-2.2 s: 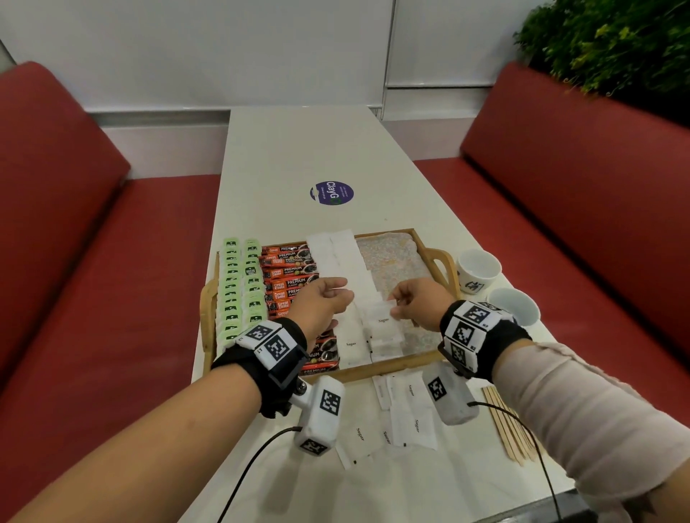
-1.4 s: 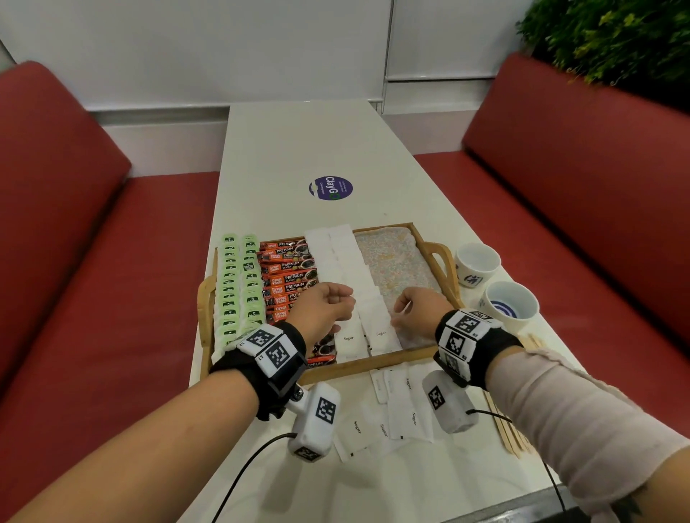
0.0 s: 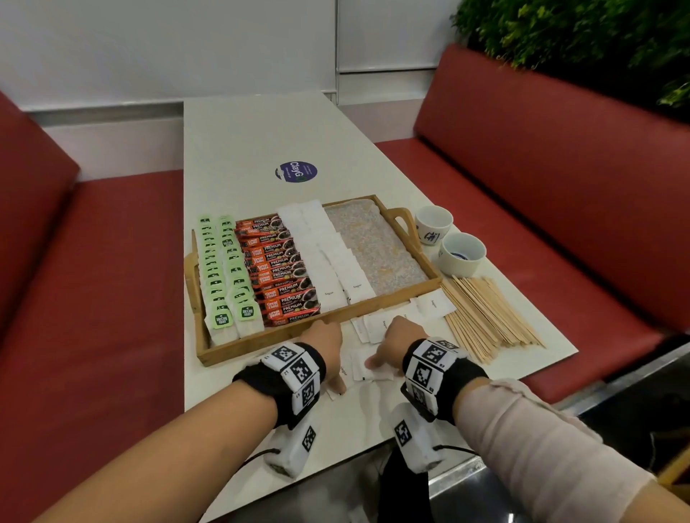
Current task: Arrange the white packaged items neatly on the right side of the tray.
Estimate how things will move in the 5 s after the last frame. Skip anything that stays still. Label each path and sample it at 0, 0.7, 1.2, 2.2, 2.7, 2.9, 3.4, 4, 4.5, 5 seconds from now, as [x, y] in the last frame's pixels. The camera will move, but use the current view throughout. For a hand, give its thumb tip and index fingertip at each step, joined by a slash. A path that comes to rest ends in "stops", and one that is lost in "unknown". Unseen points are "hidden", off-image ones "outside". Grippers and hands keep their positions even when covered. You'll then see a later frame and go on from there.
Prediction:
white sugar packet: hidden hidden hidden [328, 251] [320, 230] [310, 214] [302, 201] [294, 220] hidden hidden
white sugar packet: [361, 367] [351, 339] [354, 341] [311, 268] [287, 231] [275, 217] [256, 199] [259, 208] [257, 201] [275, 199]
left hand: [345, 391]/[336, 345] [354, 368]/[349, 344] [340, 347]/[343, 334] [314, 238]/[329, 245] [313, 234]/[308, 224] [302, 221]/[292, 213] [277, 197]/[276, 198] [266, 205]/[271, 202] [276, 199]/[272, 195] [277, 189]/[286, 197]
right hand: [363, 365]/[386, 344] [341, 356]/[357, 335] [357, 359]/[360, 342] [337, 240]/[335, 238] [326, 215]/[317, 216] [310, 214]/[316, 217] [306, 202]/[313, 195] [297, 215]/[307, 207] [281, 195]/[287, 200] [285, 183]/[298, 201]

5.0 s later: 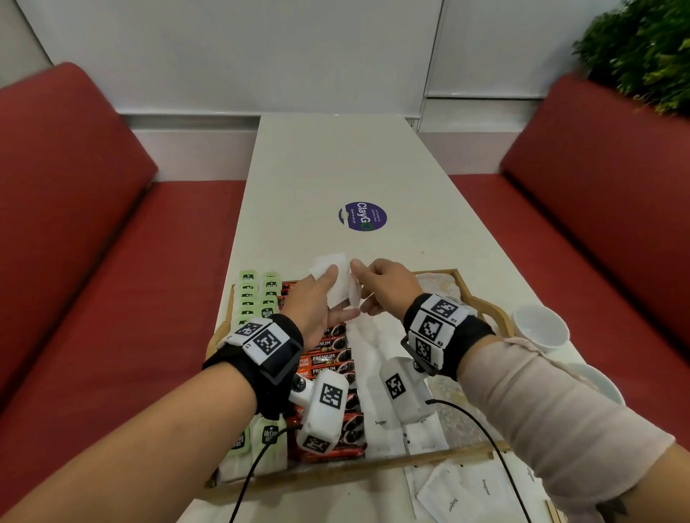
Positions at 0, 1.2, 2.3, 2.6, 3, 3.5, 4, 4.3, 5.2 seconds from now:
white sugar packet: [354, 289] [361, 323] stops
white sugar packet: hidden hidden [358, 268] [369, 271] [385, 269] [378, 286] stops
white sugar packet: [332, 277] [314, 282] [329, 282] [347, 282] [337, 273] [329, 272] [341, 272] [369, 277] [386, 318]
left hand: [337, 267]/[346, 275] [313, 274]/[324, 272] [326, 268]/[338, 266] [342, 264]/[356, 262] [334, 258]/[343, 258] [325, 268]/[332, 265] [336, 277]/[334, 263] [355, 277]/[355, 269] [344, 292]/[347, 273]
right hand: [348, 260]/[361, 283] [362, 322]/[372, 311] [373, 276]/[380, 273] [374, 250]/[369, 272] [396, 263]/[390, 277] [389, 291]/[389, 291] [383, 258]/[385, 267] [371, 277]/[384, 287] [396, 312]/[400, 309]

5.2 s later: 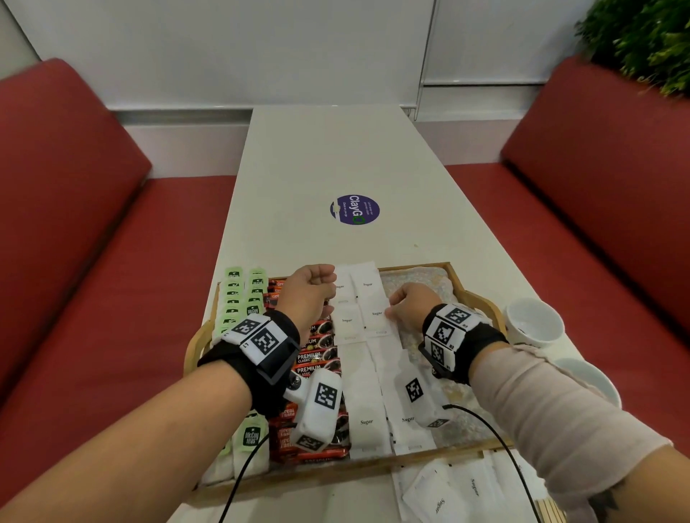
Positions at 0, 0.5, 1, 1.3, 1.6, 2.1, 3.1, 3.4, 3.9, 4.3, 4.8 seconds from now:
white sugar packet: hidden hidden outside outside outside [413, 520] outside outside outside outside [357, 509]
left hand: [330, 289]/[334, 269] [358, 327]/[362, 315] [406, 445]/[413, 432] [417, 484]/[427, 473] [394, 508]/[383, 464] outside/[372, 467] outside/[409, 509] outside/[400, 502] outside/[399, 507] outside/[403, 514] [361, 481]/[380, 450]
right hand: [386, 308]/[389, 305] [419, 325]/[424, 319] [505, 478]/[478, 449] [464, 514]/[448, 458] outside/[411, 473] outside/[432, 464] outside/[439, 502] [462, 512]/[481, 460] [450, 499]/[477, 450] outside/[433, 463] [422, 481]/[429, 461]

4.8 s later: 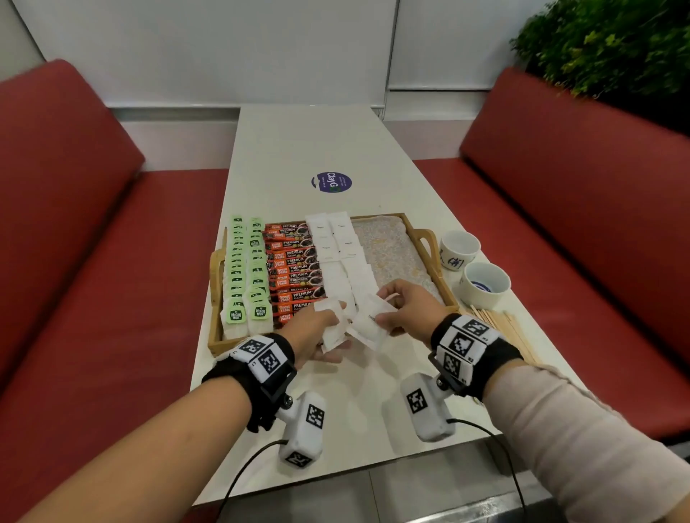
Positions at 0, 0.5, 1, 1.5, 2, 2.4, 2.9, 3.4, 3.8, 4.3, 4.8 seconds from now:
white sugar packet: [370, 321] [339, 283] [309, 259] [341, 227] [330, 261] stops
white sugar packet: hidden hidden hidden [290, 226] [294, 226] [304, 231] [344, 224] [354, 258] stops
white sugar packet: hidden hidden hidden hidden hidden hidden hidden hidden [314, 243] [340, 227] [345, 277]
white sugar packet: [332, 324] [308, 276] [274, 253] [264, 222] [270, 222] [277, 227] [290, 227] [291, 227] [291, 229] [295, 233] [282, 236]
left hand: [336, 321]/[348, 307] [339, 292]/[340, 267] [312, 266]/[306, 251] [289, 221]/[287, 222] [294, 226]/[291, 224] [300, 239]/[296, 227] [307, 228]/[307, 221] [306, 231]/[311, 227] [308, 233]/[315, 230] [315, 234]/[316, 227] [295, 243]/[289, 229]
right hand: [375, 318]/[378, 303] [335, 278]/[358, 274] [325, 271]/[327, 276] [358, 237]/[355, 241] [344, 264]/[344, 267] [338, 238]/[342, 249] [356, 232]/[355, 236] [365, 261]/[367, 263] [359, 246]/[367, 251] [348, 234]/[345, 240] [354, 271]/[355, 266]

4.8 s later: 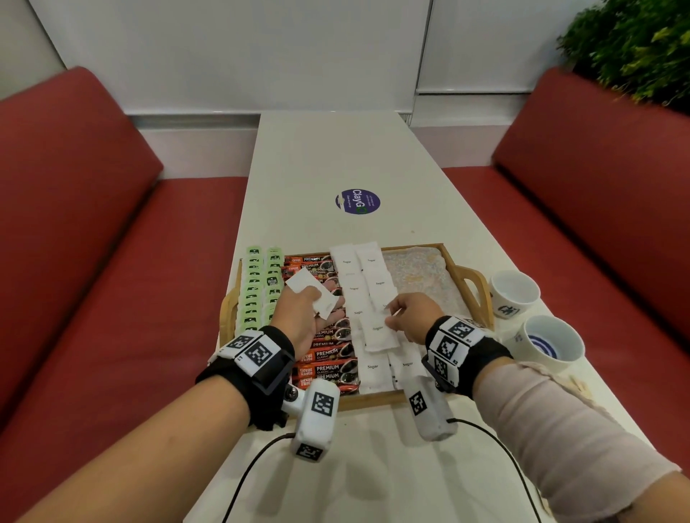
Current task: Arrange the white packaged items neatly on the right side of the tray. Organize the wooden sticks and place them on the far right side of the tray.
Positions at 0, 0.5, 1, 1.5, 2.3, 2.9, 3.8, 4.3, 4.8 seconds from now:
white sugar packet: [377, 331] [366, 345] [369, 339] stops
white sugar packet: [325, 301] [328, 300] [354, 295] [399, 331] hidden hidden hidden hidden [396, 331]
white sugar packet: [304, 284] [303, 285] [328, 287] [328, 285] [370, 317] [375, 365] stops
left hand: [319, 293]/[312, 272] [324, 293]/[321, 276] [357, 297]/[353, 278] [332, 277]/[343, 273] [376, 327]/[364, 324] [338, 332]/[369, 329] [366, 335]/[378, 329] [408, 361]/[419, 354] [514, 400]/[507, 398]
right hand: [387, 322]/[389, 318] [373, 333]/[375, 326] [365, 292]/[371, 301] [410, 330]/[416, 336] [379, 322]/[380, 321] [377, 358]/[380, 346] [371, 353]/[386, 342] [408, 375]/[420, 363] [552, 381]/[540, 381]

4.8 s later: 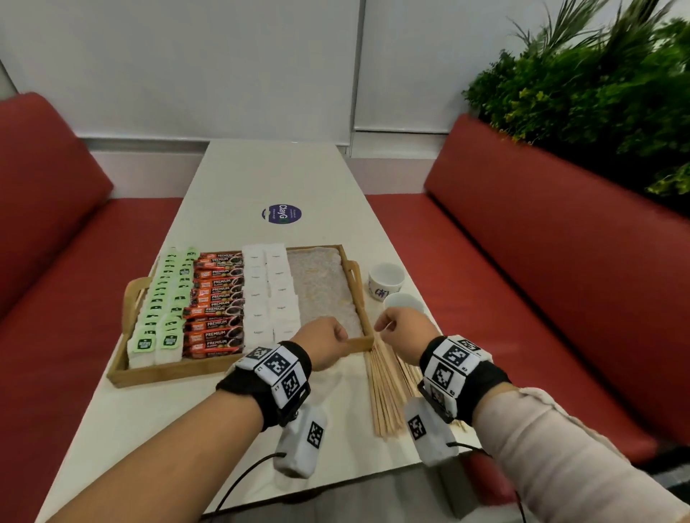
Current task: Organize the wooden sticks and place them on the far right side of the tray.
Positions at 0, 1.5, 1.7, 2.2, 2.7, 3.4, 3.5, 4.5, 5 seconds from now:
bundle of wooden sticks: [388, 388] [371, 387] [372, 378] [373, 364] [368, 367] [351, 333] [347, 334] [332, 351] [337, 348]
left hand: [352, 344]/[348, 343] [387, 391]/[349, 361] [382, 398]/[348, 355] [356, 371]/[347, 355] [353, 388]/[349, 380] [360, 348]/[366, 319] [357, 354]/[360, 329] [346, 359]/[342, 326] [353, 355]/[357, 350]
right hand: [386, 331]/[375, 330] [384, 391]/[379, 373] [388, 380]/[377, 369] [383, 376]/[386, 373] [379, 376]/[377, 378] [330, 327]/[357, 263] [331, 331]/[344, 268] [315, 353]/[318, 298] [319, 350]/[327, 297]

